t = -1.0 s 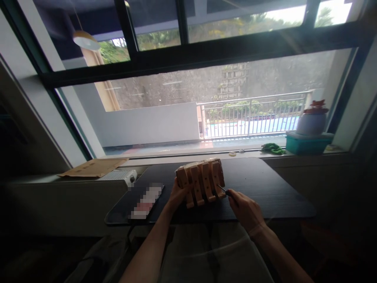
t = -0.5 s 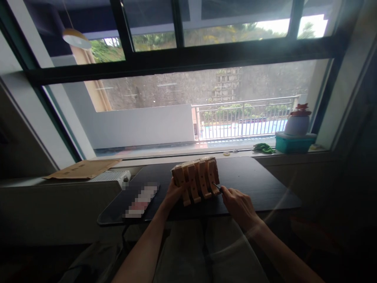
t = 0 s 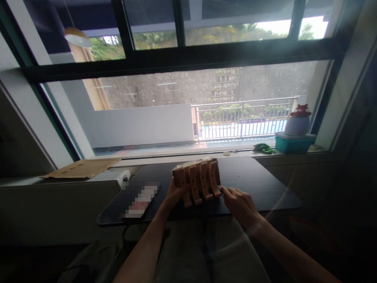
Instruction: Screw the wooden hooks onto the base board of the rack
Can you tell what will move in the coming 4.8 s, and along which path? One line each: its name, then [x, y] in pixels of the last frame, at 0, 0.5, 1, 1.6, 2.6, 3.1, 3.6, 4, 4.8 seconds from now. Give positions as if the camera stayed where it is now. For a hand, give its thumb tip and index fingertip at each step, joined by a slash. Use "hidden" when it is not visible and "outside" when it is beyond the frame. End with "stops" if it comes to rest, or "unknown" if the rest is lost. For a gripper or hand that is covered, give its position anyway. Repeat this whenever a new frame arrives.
right hand: [228, 195]/[221, 188] [221, 196]/[223, 193] [225, 196]/[220, 191] [225, 197]/[221, 191] [225, 197]/[220, 191] [223, 196]/[220, 190] [219, 199]/[219, 192] [220, 196]/[221, 190] [218, 200]/[219, 192]

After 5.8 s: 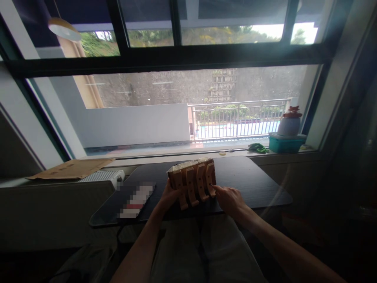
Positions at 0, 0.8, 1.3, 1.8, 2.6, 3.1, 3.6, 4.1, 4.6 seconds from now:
left hand: [183, 181]/[183, 178] [183, 181]/[183, 178] [184, 182]/[184, 178] [184, 182]/[184, 178] [211, 159]/[208, 153] [208, 160]/[206, 159] [208, 161]/[206, 159] [208, 161]/[207, 159] [208, 165]/[208, 163]

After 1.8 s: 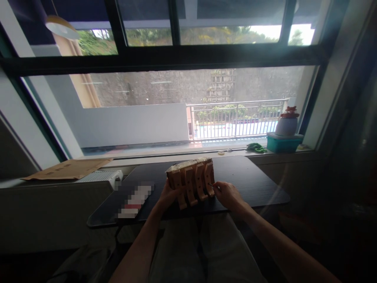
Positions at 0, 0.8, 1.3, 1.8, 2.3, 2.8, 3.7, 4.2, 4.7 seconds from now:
left hand: [183, 182]/[183, 178] [210, 158]/[207, 153] [207, 159]/[205, 159] [207, 161]/[205, 159] [207, 161]/[206, 159] [208, 165]/[208, 162] stops

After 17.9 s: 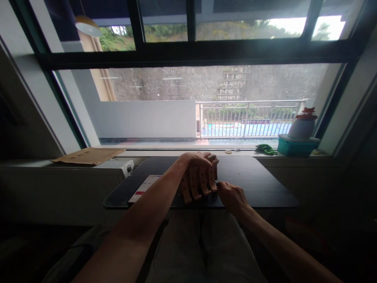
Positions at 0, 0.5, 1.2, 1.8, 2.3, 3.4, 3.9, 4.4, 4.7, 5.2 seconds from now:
left hand: [210, 165]/[211, 159] [209, 164]/[209, 159] [210, 165]/[211, 160] [209, 165]/[209, 159] [209, 162]/[208, 161] [200, 166]/[201, 163] [201, 166]/[202, 162] unknown

